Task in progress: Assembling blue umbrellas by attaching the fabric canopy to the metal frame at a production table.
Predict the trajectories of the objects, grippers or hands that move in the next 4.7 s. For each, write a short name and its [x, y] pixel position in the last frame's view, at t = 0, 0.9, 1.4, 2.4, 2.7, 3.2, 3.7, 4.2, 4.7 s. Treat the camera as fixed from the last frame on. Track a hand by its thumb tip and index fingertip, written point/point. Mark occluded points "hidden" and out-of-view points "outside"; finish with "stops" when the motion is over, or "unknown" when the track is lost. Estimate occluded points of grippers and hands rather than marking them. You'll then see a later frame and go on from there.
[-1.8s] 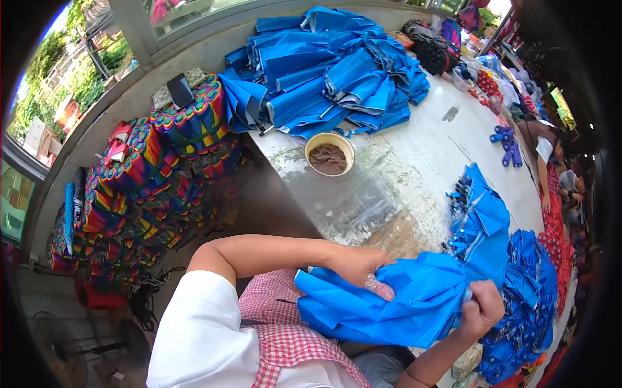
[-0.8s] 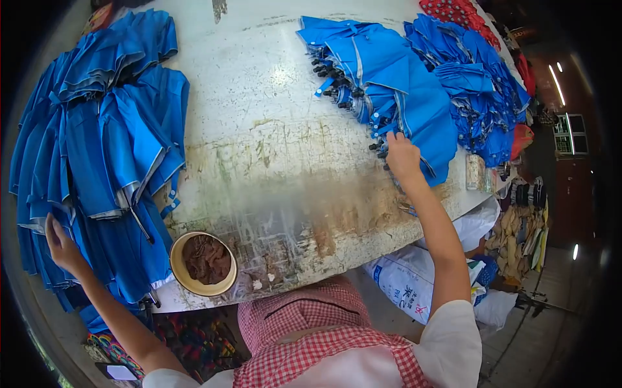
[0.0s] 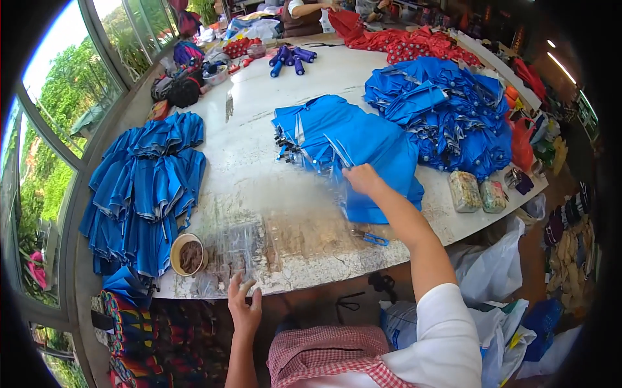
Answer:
blue folding umbrella: [374, 155] [316, 175] [267, 259] [148, 163] [57, 159] [229, 208] [274, 265] [277, 262] [276, 269]
blue thread snips: [372, 239] [372, 239] [372, 239] [372, 239] [372, 239] [372, 239] [372, 239] [371, 231] [377, 263]
left hand: [256, 290]/[253, 283] [283, 211]/[304, 203] [254, 263]/[252, 258] [149, 194]/[162, 191] [73, 138]/[89, 136] [251, 278]/[267, 269] [317, 333]/[318, 327] [287, 315]/[286, 310] [286, 313]/[291, 313]
right hand: [352, 180]/[349, 174] [353, 254]/[355, 256] [319, 294]/[308, 291] [291, 340]/[287, 322] [324, 364]/[314, 351] [319, 353]/[309, 342] [347, 308]/[348, 302] [369, 237]/[370, 226] [372, 252]/[369, 248]

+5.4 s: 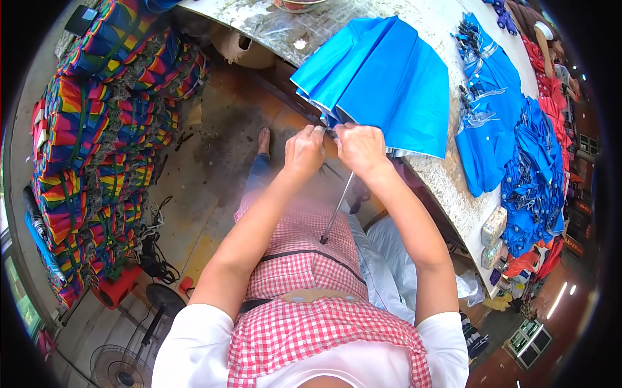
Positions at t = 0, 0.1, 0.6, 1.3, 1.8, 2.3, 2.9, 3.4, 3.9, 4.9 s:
blue folding umbrella: [377, 85] [377, 85] [376, 86] [374, 88] [371, 84] [375, 86] [404, 42] outside outside hidden
blue thread snips: [332, 131] [337, 132] [372, 145] [356, 144] [380, 150] [366, 141] hidden hidden [437, 140] [437, 140]
left hand: [321, 136]/[321, 132] [317, 132]/[316, 128] [343, 144]/[344, 147] [344, 141]/[344, 145] [338, 147]/[337, 147] [348, 142]/[350, 145] [382, 48]/[354, 21] outside outside [528, 64]/[508, 40]
right hand: [342, 137]/[343, 133] [351, 139]/[351, 134] [380, 154]/[383, 145] [370, 154]/[372, 144] [390, 157]/[395, 150] [373, 150]/[374, 145] [336, 172]/[347, 159] [418, 130]/[431, 121] [470, 44]/[472, 41] [482, 130]/[495, 114]

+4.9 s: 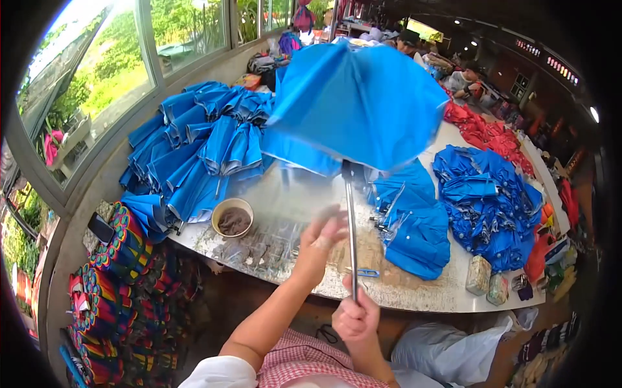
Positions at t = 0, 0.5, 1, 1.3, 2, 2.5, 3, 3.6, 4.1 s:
blue folding umbrella: [352, 109] [257, 108] [247, 46] [229, 49] [304, 259] stops
blue thread snips: [363, 273] [363, 273] [363, 273] [363, 273] [363, 273] [363, 273] [374, 275] [334, 307] [393, 284]
left hand: [335, 211]/[330, 196] [284, 183]/[306, 184] [238, 65]/[253, 71] [222, 47]/[242, 51] [308, 330]/[308, 327] [279, 329]/[274, 322] [327, 311]/[329, 311] [319, 310]/[322, 310] [263, 343]/[262, 338]
right hand: [355, 262]/[361, 243] [335, 302]/[316, 289] [293, 307]/[269, 290] [311, 341]/[288, 322] [300, 358]/[299, 355] [318, 350]/[317, 344] [378, 278]/[377, 266] [344, 310]/[343, 304] [391, 291]/[396, 281]

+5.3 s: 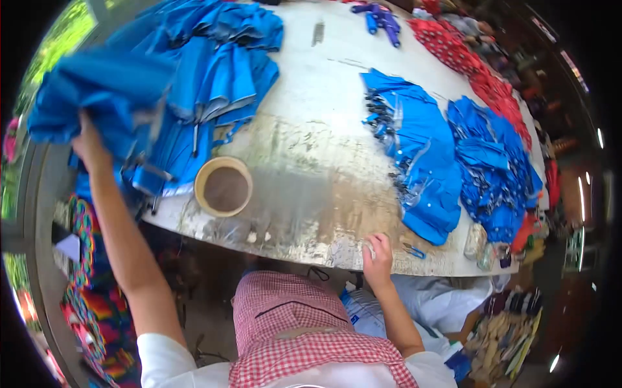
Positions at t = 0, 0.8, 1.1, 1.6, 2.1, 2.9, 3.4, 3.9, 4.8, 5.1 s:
blue folding umbrella: [430, 215] [438, 193] [391, 213] [413, 133] [419, 40] [422, 139] [324, 219] [326, 225] stops
blue thread snips: [413, 251] [413, 251] [413, 251] [413, 251] [413, 251] [413, 251] [413, 251] [411, 248] [316, 278] [397, 270]
left hand: [79, 124]/[77, 128] [257, 211]/[248, 194] [370, 196]/[382, 187] [399, 273]/[399, 256] [419, 180]/[402, 179] [405, 268]/[404, 266] [314, 303]/[316, 298] [297, 293]/[295, 286] [309, 278]/[310, 277] [288, 305]/[285, 299]
right hand: [363, 246]/[365, 237] [461, 183]/[463, 186] [418, 300]/[422, 300] [381, 308]/[377, 295] [380, 327]/[392, 315] [370, 338]/[379, 323] [320, 325]/[321, 316] [411, 252]/[417, 244] [321, 285]/[324, 276] [387, 273]/[388, 264]

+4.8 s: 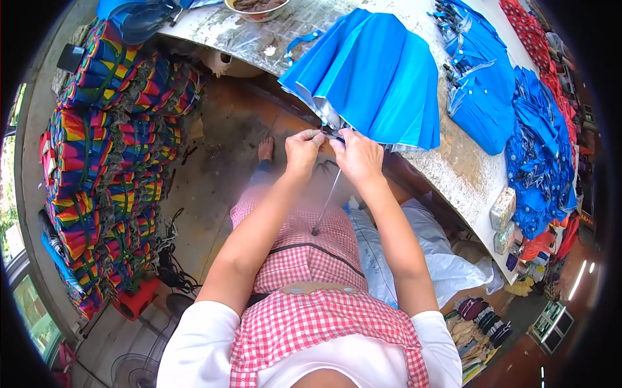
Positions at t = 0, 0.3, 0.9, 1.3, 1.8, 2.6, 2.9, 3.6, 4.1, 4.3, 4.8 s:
blue folding umbrella: [367, 82] [367, 79] [373, 50] [466, 22] hidden hidden hidden hidden hidden hidden hidden
blue folding umbrella: hidden hidden hidden hidden [476, 116] [476, 116] [480, 119] outside hidden hidden hidden
blue thread snips: [332, 136] [430, 173] [447, 163] stops
left hand: [324, 135]/[325, 135] [286, 161]/[285, 156] [315, 29]/[279, 19] outside unknown
right hand: [336, 140]/[344, 133] [420, 162]/[424, 155] [348, 170]/[339, 166] [423, 134]/[438, 120] [367, 58]/[373, 48] [449, 77]/[451, 73] [443, 94]/[444, 90] [500, 184]/[515, 177] [334, 82]/[340, 56] [322, 72]/[341, 42] [421, 164]/[423, 96]

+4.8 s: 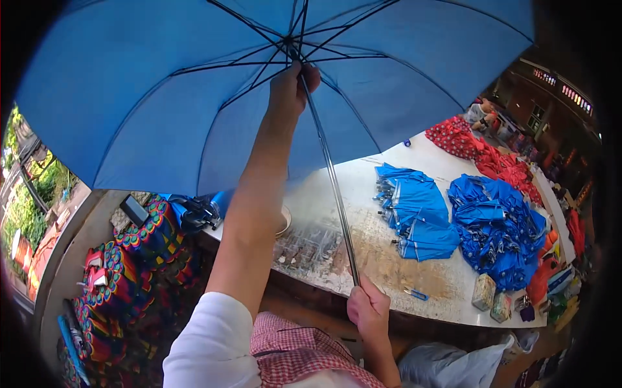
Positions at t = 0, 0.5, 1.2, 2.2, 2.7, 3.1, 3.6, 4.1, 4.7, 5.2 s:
blue folding umbrella: [290, 68] [342, 205] [340, 260] [336, 263] [334, 266] [332, 266] [333, 267] [333, 263] [324, 261] [328, 256]
blue thread snips: [416, 294] [416, 294] [416, 294] [372, 323] [350, 312] [345, 318] [344, 316] [412, 291] stops
left hand: [296, 63]/[307, 68] [347, 258]/[346, 264] [285, 292]/[292, 275] [339, 318]/[335, 312] [341, 310]/[343, 311] [335, 314]/[334, 313] [334, 310]/[333, 309] [312, 325]/[317, 325] [309, 327]/[307, 321] [304, 288]/[279, 270]
right hand: [354, 291]/[351, 270] [341, 333]/[341, 319] [316, 355]/[320, 348] [380, 327]/[377, 323] [351, 318]/[353, 312] [346, 326]/[346, 322] [343, 320]/[345, 314] [411, 293]/[416, 288] [413, 289]/[418, 283] [322, 314]/[315, 309]

